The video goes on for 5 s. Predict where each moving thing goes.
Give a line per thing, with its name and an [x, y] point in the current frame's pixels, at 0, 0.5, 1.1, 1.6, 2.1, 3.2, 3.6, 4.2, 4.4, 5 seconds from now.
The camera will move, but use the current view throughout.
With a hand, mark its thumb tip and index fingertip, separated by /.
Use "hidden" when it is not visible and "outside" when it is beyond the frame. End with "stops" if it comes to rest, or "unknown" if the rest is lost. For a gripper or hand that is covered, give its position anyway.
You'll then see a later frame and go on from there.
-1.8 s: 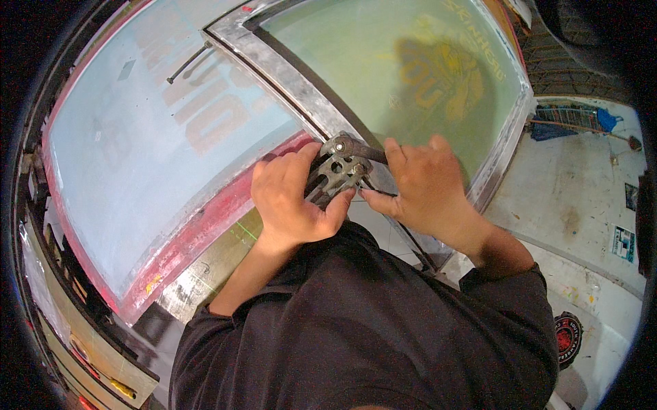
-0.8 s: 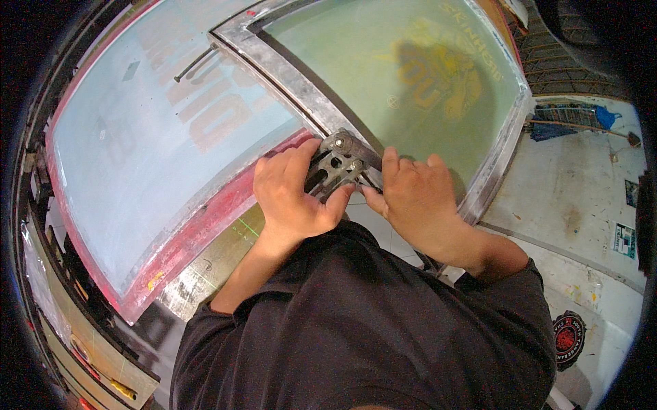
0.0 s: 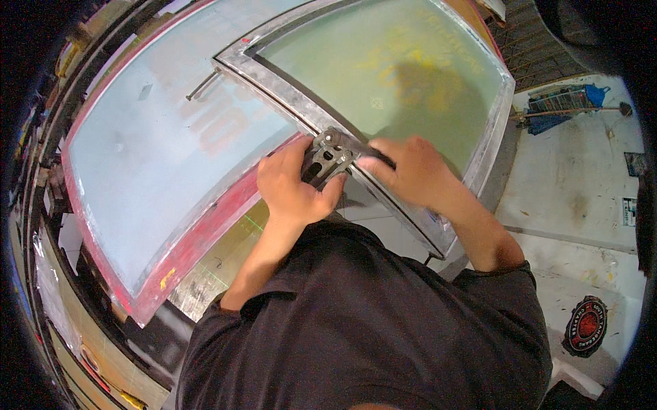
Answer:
dark metal open-end wrench: [370, 153] [446, 118] [469, 186] [471, 184] [478, 191] [428, 262] [430, 255] [424, 248] [419, 246] [418, 246]
aluminium screen-printing frame with green mesh: [388, 84] [400, 104] [413, 91] [418, 92] [411, 93] [453, 141] [453, 141] [453, 141] [453, 141] [431, 108]
left hand: [336, 176]/[313, 140] [333, 166]/[309, 133] [330, 165]/[304, 132] [328, 165]/[303, 131] [332, 168]/[309, 135] [410, 252]/[404, 249] [407, 249]/[404, 248] [405, 247]/[404, 256] [404, 247]/[402, 255] [414, 180]/[415, 170]
right hand: [359, 166]/[380, 155] [449, 132]/[447, 134] [469, 183]/[463, 182] [463, 180]/[462, 173] [471, 184]/[464, 181] [430, 269]/[432, 262] [430, 262]/[434, 256] [423, 256]/[427, 249] [419, 252]/[423, 248] [418, 252]/[421, 251]

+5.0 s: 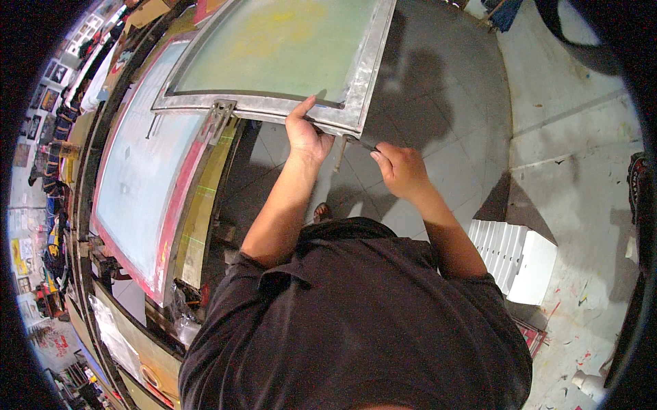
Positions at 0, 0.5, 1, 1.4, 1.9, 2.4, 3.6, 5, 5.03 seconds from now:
dark metal open-end wrench: [371, 149] [373, 147] [383, 154] [404, 103] [237, 67] [153, 107] [154, 112] [261, 96] [259, 97]
aluminium screen-printing frame with green mesh: [285, 39] [286, 36] [274, 44] [259, 41] stops
left hand: [307, 92]/[321, 88] [309, 96]/[321, 86] [305, 93]/[321, 87] [256, 136]/[283, 136] [156, 131]/[150, 127] [168, 126]/[169, 125] [167, 123]/[169, 123] [208, 139]/[202, 114] [211, 142]/[205, 114]
right hand: [372, 154]/[379, 154] [375, 153]/[383, 156] [386, 158]/[390, 157] [397, 118]/[401, 116] [243, 71]/[239, 63] [155, 94]/[156, 93] [157, 102]/[160, 101] [263, 100]/[265, 93] [261, 101]/[262, 94]

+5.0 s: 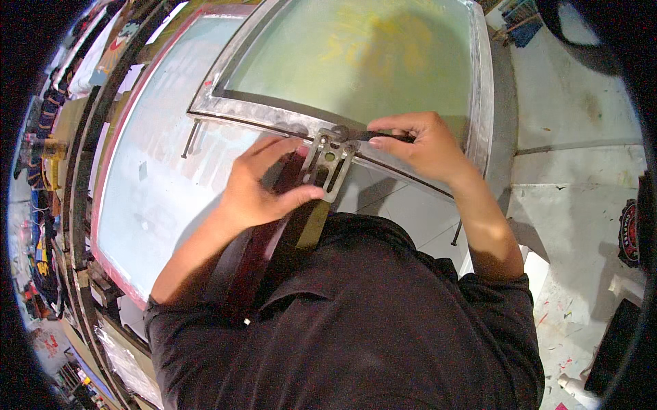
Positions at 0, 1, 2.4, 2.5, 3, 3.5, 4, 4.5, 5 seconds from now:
dark metal open-end wrench: [373, 135] [361, 138] [375, 155] [376, 156] [373, 158] [374, 160] [364, 138] [355, 139] [356, 144]
left hand: [313, 191]/[300, 145] [324, 205]/[312, 145] [325, 204]/[313, 142] [325, 203]/[312, 141] [319, 204]/[307, 144] [321, 205]/[306, 148] [322, 205]/[308, 147] [324, 215]/[309, 150] [333, 213]/[314, 154]
right hand: [378, 143]/[374, 130] [362, 146]/[360, 130] [381, 165]/[383, 150] [381, 165]/[382, 151] [379, 168]/[378, 154] [378, 167]/[379, 152] [367, 146]/[367, 130] [360, 145]/[352, 133] [360, 152]/[353, 139]

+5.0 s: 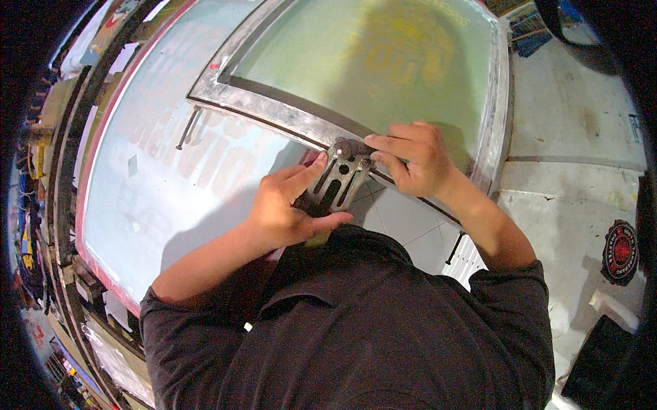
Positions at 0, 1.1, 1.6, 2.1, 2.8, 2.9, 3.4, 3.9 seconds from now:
dark metal open-end wrench: [371, 150] [376, 142] [380, 136] [381, 134] [381, 132] [379, 131] [377, 124] [377, 123]
aluminium screen-printing frame with green mesh: [368, 64] [368, 64] [368, 64] [369, 50] stops
left hand: [341, 220]/[326, 157] [351, 212]/[337, 149] [258, 111]/[239, 84] [234, 47]/[218, 50] stops
right hand: [374, 158]/[368, 145] [384, 150]/[374, 136] [383, 144]/[377, 127] [382, 144]/[381, 132] [382, 142]/[381, 131] [381, 139]/[379, 129] [380, 133]/[379, 122] [380, 132]/[378, 120]

